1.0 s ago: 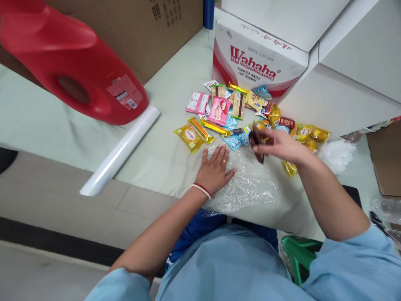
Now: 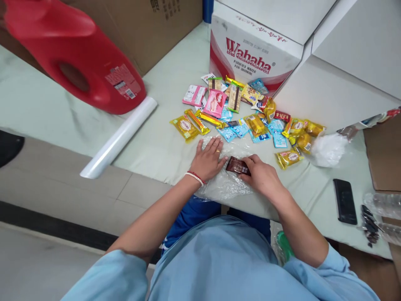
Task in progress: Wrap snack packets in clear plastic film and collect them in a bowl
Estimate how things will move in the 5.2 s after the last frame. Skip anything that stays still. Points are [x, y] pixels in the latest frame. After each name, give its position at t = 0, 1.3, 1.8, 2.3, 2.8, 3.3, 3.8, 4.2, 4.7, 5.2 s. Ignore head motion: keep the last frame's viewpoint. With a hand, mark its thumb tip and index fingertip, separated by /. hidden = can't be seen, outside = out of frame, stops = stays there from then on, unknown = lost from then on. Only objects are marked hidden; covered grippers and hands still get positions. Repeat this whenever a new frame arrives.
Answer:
dark brown snack bar packets: [239, 166] [230, 159] [230, 159] [230, 159] [230, 159] [230, 159] [230, 159] [230, 159] [228, 156] [223, 156]
clear plastic film sheet: [229, 178] [229, 170] [230, 172] [229, 172] [231, 167] [234, 157] [233, 154] [230, 152] [223, 152] [222, 154]
left hand: [226, 157]/[224, 142] [203, 182]/[209, 177] [203, 189]/[208, 183] [204, 189]/[209, 182] [199, 195]/[210, 184] [206, 140]/[206, 146] [208, 138]/[207, 140] [211, 145]/[209, 146] [205, 143]/[208, 145] [216, 140]/[208, 138]
right hand: [240, 175]/[240, 162] [266, 191]/[264, 192] [265, 191]/[265, 195] [261, 191]/[259, 193] [266, 183]/[266, 184] [270, 150]/[272, 153] [245, 136]/[238, 130] [215, 133]/[215, 135] [225, 142]/[222, 138] [229, 162]/[222, 157]

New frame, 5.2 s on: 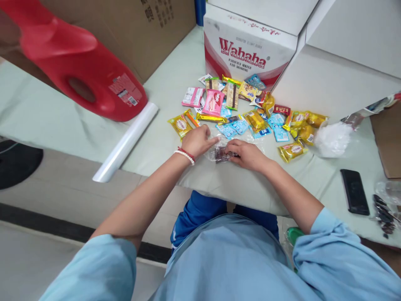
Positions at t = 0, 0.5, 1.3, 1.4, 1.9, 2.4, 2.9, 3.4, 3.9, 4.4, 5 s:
dark brown snack bar packets: [226, 154] [226, 154] [231, 154] [228, 153] [235, 161] [235, 161] [235, 161] [230, 161] [221, 160] stops
clear plastic film sheet: [224, 151] [228, 153] [231, 154] [228, 152] [235, 158] [237, 159] [237, 159] [229, 158] [223, 157] [218, 157] [223, 157]
left hand: [218, 138]/[210, 137] [222, 139]/[219, 140] [223, 154]/[226, 152] [221, 150]/[223, 150] [225, 157]/[230, 152] [228, 161]/[232, 157] [228, 161]/[233, 158] [225, 160]/[228, 162] [218, 151]/[228, 129] [199, 151]/[195, 156] [219, 156]/[214, 158]
right hand: [232, 159]/[224, 155] [230, 159]/[225, 155] [230, 158]/[226, 151] [230, 154]/[227, 149] [230, 156]/[228, 155] [232, 144]/[232, 133] [233, 143]/[235, 139] [232, 161]/[230, 164] [232, 169]/[224, 168] [232, 168]/[220, 163] [229, 168]/[217, 165]

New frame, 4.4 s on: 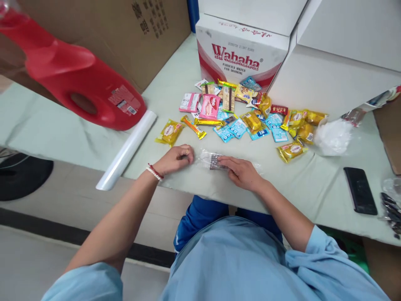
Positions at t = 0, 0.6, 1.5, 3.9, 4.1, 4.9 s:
dark brown snack bar packets: [218, 161] [221, 161] [233, 164] hidden [366, 117] [369, 120]
clear plastic film sheet: [216, 161] [221, 161] [236, 165] hidden [366, 117] [369, 120]
left hand: [196, 156]/[193, 160] [216, 160]/[211, 162] [229, 174]/[236, 167] unknown
right hand: [230, 171]/[218, 167] [227, 171]/[215, 169] [254, 167]/[256, 166] unknown

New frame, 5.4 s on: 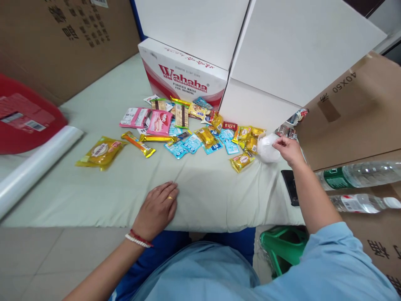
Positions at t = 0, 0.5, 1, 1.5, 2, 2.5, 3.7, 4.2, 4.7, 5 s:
clear plastic film sheet: [271, 141] [290, 139] [203, 185] [211, 190] [201, 186] [195, 190] [205, 197] [200, 199] [192, 193] [190, 193]
left hand: [174, 199]/[180, 192] [172, 198]/[178, 194] [203, 193]/[200, 194] [210, 205]/[200, 183] [203, 197]/[205, 200] [192, 190]/[193, 197] [198, 196]/[199, 196] [189, 189]/[187, 192] [180, 187]/[179, 191] [178, 191]/[180, 193]
right hand: [273, 144]/[275, 145] [297, 140]/[298, 141] [212, 187]/[217, 188] [221, 188]/[226, 188] [206, 197]/[208, 188] [204, 200]/[203, 197] [214, 194]/[216, 183] [218, 192]/[220, 193] [274, 146]/[273, 148] [229, 173]/[230, 177]

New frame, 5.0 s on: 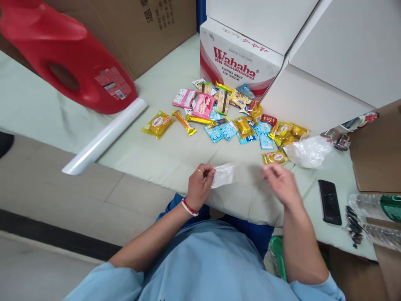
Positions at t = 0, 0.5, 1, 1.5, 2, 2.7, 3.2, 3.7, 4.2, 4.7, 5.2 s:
clear plastic film sheet: [223, 175] [237, 175] [239, 183] [238, 181] [230, 188] [228, 174] [227, 176] [223, 166] [215, 174] [235, 174] [232, 164]
left hand: [214, 170]/[214, 173] [233, 191]/[232, 196] [235, 196]/[239, 199] [234, 193]/[231, 192] [224, 191]/[224, 191] [208, 164]/[212, 170] [219, 167]/[223, 173] [187, 144]/[195, 150] [195, 144]/[204, 152] [220, 172]/[218, 166] [205, 153]/[197, 155]
right hand: [264, 166]/[263, 170] [243, 173]/[239, 176] [240, 179]/[241, 179] [234, 189]/[236, 186] [225, 192]/[231, 192] [235, 186]/[237, 185] [239, 177]/[240, 172] [249, 179]/[251, 181] [237, 174]/[239, 165] [264, 159]/[263, 161] [264, 159]/[266, 162]

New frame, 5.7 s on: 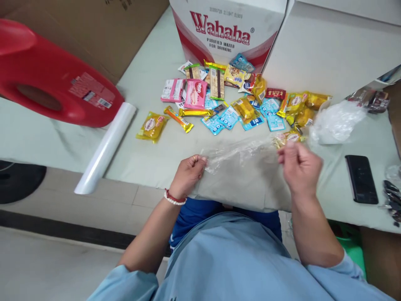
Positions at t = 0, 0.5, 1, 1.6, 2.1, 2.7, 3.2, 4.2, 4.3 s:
clear plastic film sheet: [240, 154] [239, 157] [235, 166] [242, 159] [237, 170] stops
green-edged cracker packet: [217, 84] [217, 84] [217, 84] [217, 84] [217, 84] [217, 84] [220, 78] [224, 164] [224, 164]
left hand: [210, 158]/[206, 166] [196, 146]/[199, 148] [219, 148]/[211, 152] [229, 166]/[236, 168] [225, 160]/[226, 144] [214, 158]/[216, 142] [214, 159]/[216, 142] [210, 155]/[216, 142] [210, 155]/[216, 143]
right hand: [285, 143]/[277, 150] [239, 166]/[237, 166] [254, 165]/[258, 168] [257, 161]/[261, 165] [285, 163]/[284, 163] [247, 134]/[245, 134] [212, 90]/[222, 83] [184, 79]/[192, 67] unknown

